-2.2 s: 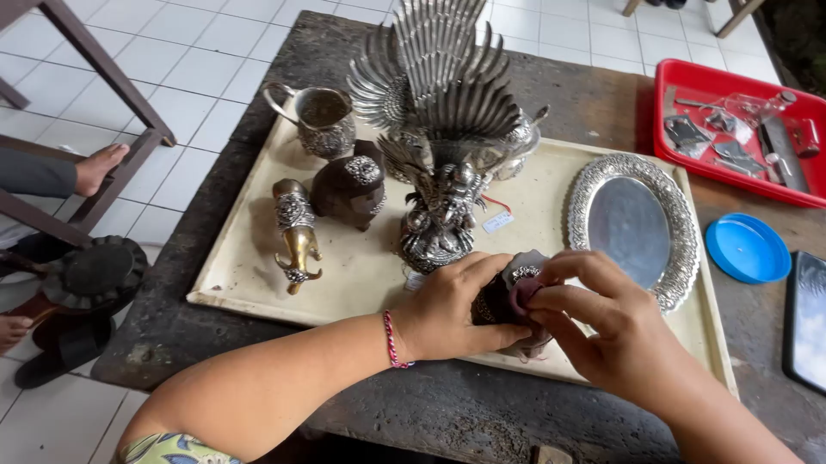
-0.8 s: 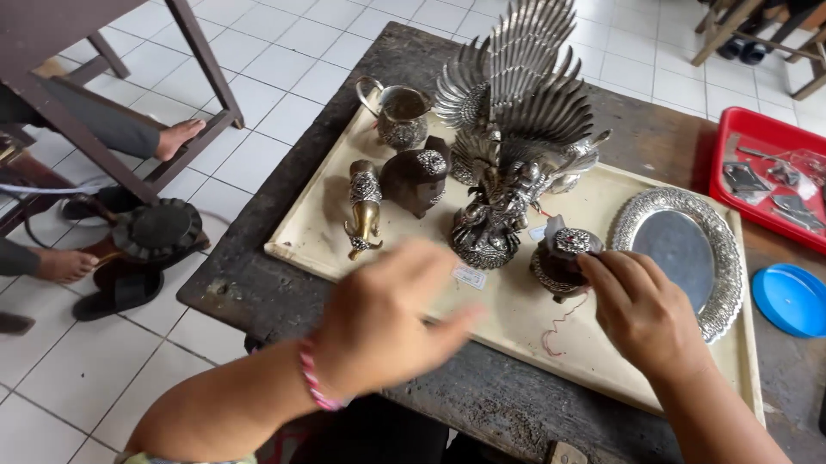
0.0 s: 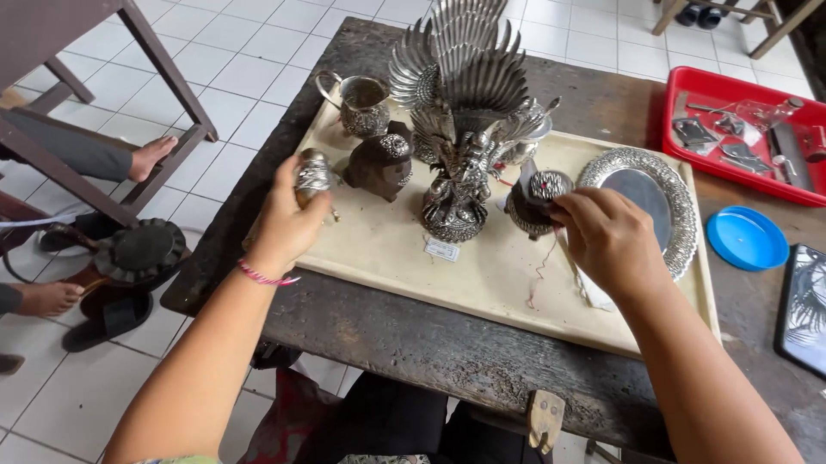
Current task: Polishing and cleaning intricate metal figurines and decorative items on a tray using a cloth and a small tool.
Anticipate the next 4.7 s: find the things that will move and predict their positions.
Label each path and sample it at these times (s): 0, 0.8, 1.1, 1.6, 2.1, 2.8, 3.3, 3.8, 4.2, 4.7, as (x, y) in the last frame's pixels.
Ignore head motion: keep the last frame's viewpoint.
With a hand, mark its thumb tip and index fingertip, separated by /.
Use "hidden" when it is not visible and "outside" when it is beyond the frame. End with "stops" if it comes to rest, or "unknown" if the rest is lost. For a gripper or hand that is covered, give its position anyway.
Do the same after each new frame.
brass and silver bull figurine: (312, 178) (523, 273) (524, 249) (524, 259) (523, 265) (543, 255) (536, 255) (544, 259) stops
dark elephant figurine with red gem: (538, 202) (555, 175) stops
maroon polishing cloth: hidden (611, 202) (544, 249) (555, 254) (555, 253) (585, 242) (565, 248) (570, 246) (579, 242) (569, 263)
left hand: (328, 192)/(300, 159) (520, 310)/(536, 261) (545, 272)/(560, 239) (526, 284)/(558, 235) (521, 291)/(559, 246) (526, 285)/(558, 242) (532, 285)/(558, 238) (539, 294)/(561, 257) (536, 285)/(560, 253) (528, 290)/(558, 251)
right hand: (557, 206)/(558, 202) (593, 209)/(600, 195) (539, 251)/(538, 221) (538, 255)/(550, 232) (535, 273)/(544, 246) (582, 240)/(580, 235) (555, 251)/(556, 224) (564, 261)/(569, 245) (559, 265)/(560, 253) (558, 261)/(557, 247)

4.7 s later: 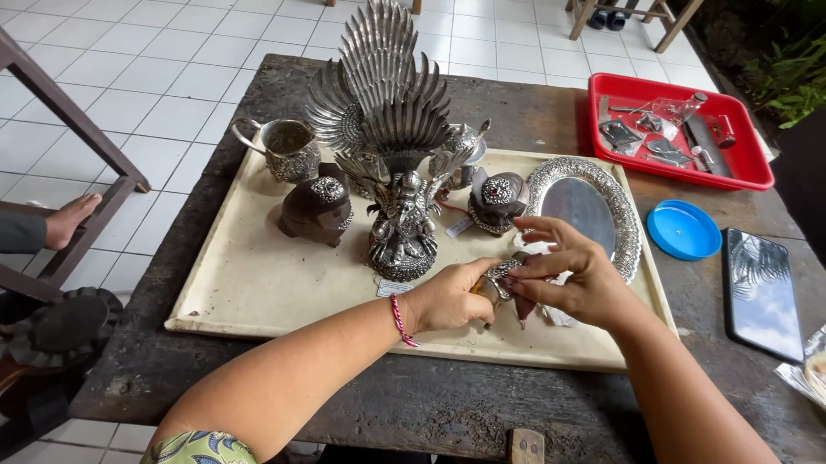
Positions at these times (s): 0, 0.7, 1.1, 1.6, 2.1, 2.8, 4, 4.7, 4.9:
brass and silver bull figurine: (499, 280) (487, 294) (489, 291) (491, 287) (499, 287) (484, 290) (487, 289) (501, 288) (502, 285)
maroon polishing cloth: (524, 291) (502, 302) (516, 300) (513, 306) (532, 298) (512, 297) (511, 291) (522, 276) (527, 276)
left hand: (489, 323)/(513, 275) (497, 316)/(519, 290) (494, 323)/(525, 289) (497, 320)/(525, 280) (484, 320)/(516, 275) (492, 317)/(518, 283) (484, 317)/(510, 281) (487, 319)/(511, 272) (486, 319)/(508, 272)
right hand: (513, 291)/(509, 276) (496, 291)/(490, 276) (500, 304)/(497, 286) (497, 307)/(493, 298) (518, 300)/(518, 290) (494, 301)/(496, 276) (499, 312)/(499, 269) (529, 292)/(510, 275) (530, 292)/(520, 279)

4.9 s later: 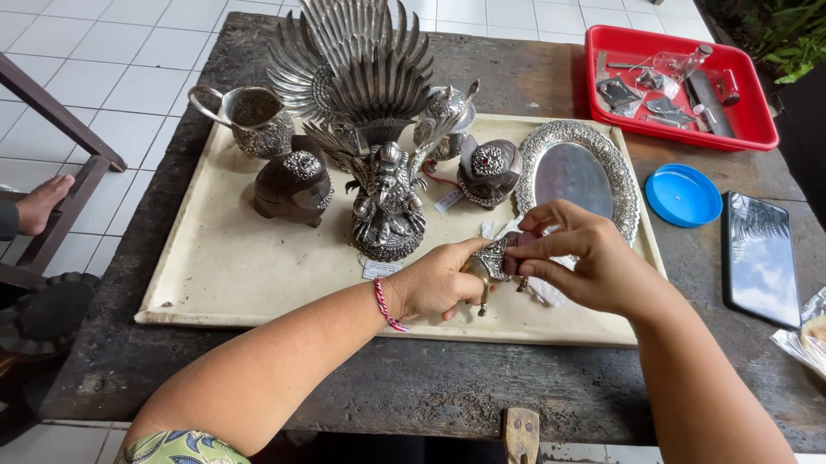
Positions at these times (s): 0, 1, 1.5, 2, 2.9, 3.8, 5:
brass and silver bull figurine: (493, 260) (481, 263) (492, 263) (487, 265) (492, 261) (476, 265) (491, 262)
maroon polishing cloth: (519, 251) (502, 252) (528, 242) (509, 255) (517, 237) (497, 249) (521, 241)
right hand: (522, 268)/(512, 254) (482, 285)/(492, 276) (508, 254)/(521, 246) (492, 266)/(498, 258) (505, 253)/(511, 246) (477, 276)/(484, 268) (515, 242)/(521, 235)

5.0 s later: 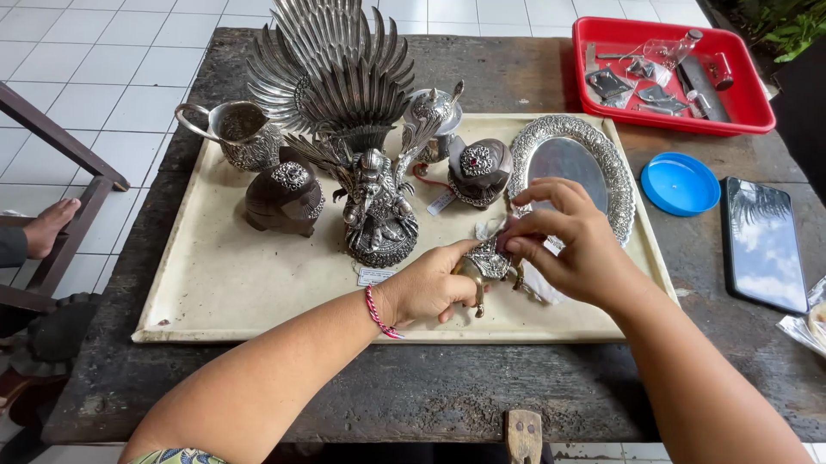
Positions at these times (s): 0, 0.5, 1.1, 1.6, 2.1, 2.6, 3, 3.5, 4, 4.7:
brass and silver bull figurine: (487, 263) (472, 268) (489, 263) (472, 268) (488, 259) (471, 266) (473, 270) (492, 268) (471, 272) (471, 273)
maroon polishing cloth: (515, 241) (492, 248) (511, 236) (492, 247) (517, 231) (495, 253) (493, 245) (522, 240) (493, 248) (492, 250)
left hand: (474, 300)/(496, 249) (474, 300)/(493, 254) (476, 301)/(492, 248) (473, 299)/(494, 253) (477, 298)/(490, 248) (473, 297)/(491, 254) (472, 300)/(494, 259) (475, 308)/(506, 263) (474, 301)/(498, 265) (471, 300)/(495, 257)
right hand: (508, 242)/(514, 235) (474, 275)/(483, 266) (503, 251)/(510, 244) (476, 280)/(483, 271) (507, 252)/(516, 244) (479, 285)/(486, 280) (479, 270)/(485, 262) (503, 243)/(513, 236) (473, 278)/(483, 269) (475, 283)/(484, 276)

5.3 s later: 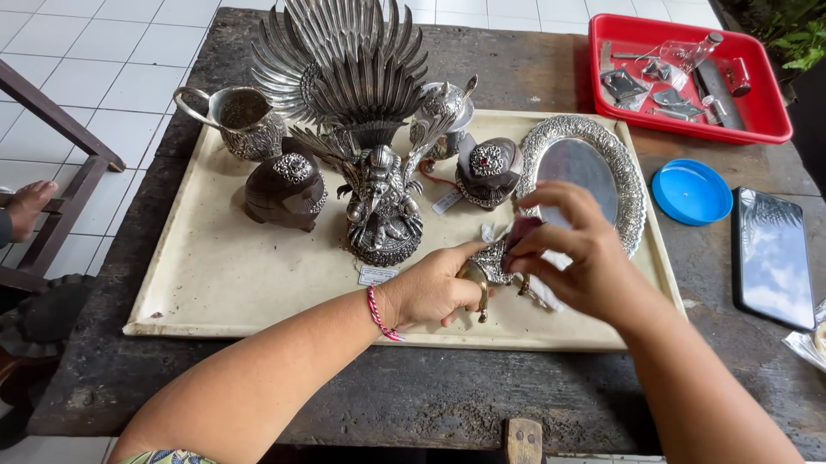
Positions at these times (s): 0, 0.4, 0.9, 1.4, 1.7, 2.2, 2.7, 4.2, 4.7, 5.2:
brass and silver bull figurine: (490, 264) (484, 264) (480, 267) (492, 267) (496, 269) (477, 273) (489, 271) (491, 273) (476, 277) (494, 268)
maroon polishing cloth: (521, 237) (509, 244) (506, 250) (525, 247) (531, 244) (502, 255) (522, 241) (516, 239) (502, 260) (521, 240)
left hand: (478, 304)/(498, 245) (477, 302)/(500, 253) (478, 298)/(500, 252) (481, 304)/(502, 246) (478, 308)/(505, 252) (475, 308)/(499, 285) (476, 306)/(502, 256) (474, 308)/(504, 261) (475, 304)/(498, 275) (478, 308)/(502, 256)
right hand: (506, 262)/(518, 255) (496, 274)/(504, 265) (493, 281)/(505, 273) (513, 249)/(527, 245) (520, 248)/(533, 244) (478, 282)/(491, 275) (506, 260)/(520, 257) (497, 258)/(510, 252) (469, 279)/(482, 273) (504, 264)/(518, 255)

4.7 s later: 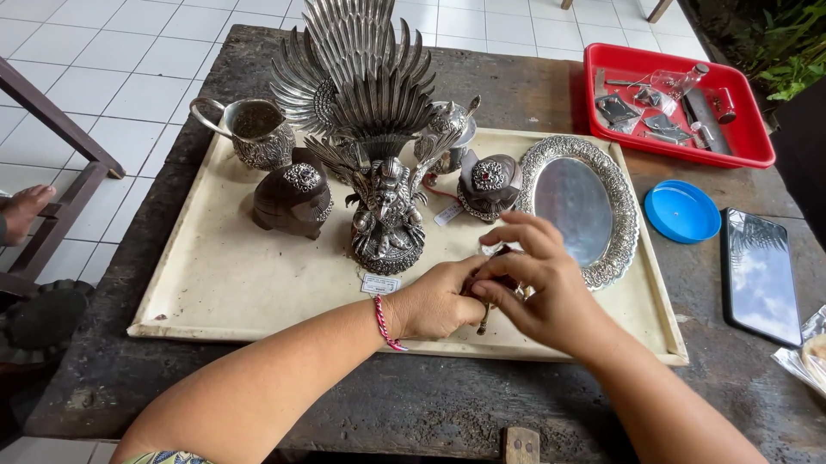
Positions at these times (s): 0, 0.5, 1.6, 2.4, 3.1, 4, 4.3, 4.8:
brass and silver bull figurine: (478, 286) (495, 278) (495, 275) (493, 277) (495, 277) (475, 281) (476, 279) (492, 277)
maroon polishing cloth: (503, 268) (521, 249) (527, 243) (523, 249) (527, 243) (500, 265) (502, 266) (521, 249)
left hand: (476, 312)/(499, 284) (479, 315)/(502, 266) (478, 312)/(499, 261) (476, 314)/(495, 260) (477, 311)/(501, 262) (480, 311)/(492, 263) stops
right hand: (472, 286)/(484, 281) (505, 272)/(518, 264) (515, 269)/(524, 259) (503, 276)/(515, 264) (509, 270)/(522, 260) (479, 299)/(488, 287) (479, 297)/(489, 284) (507, 274)/(519, 261)

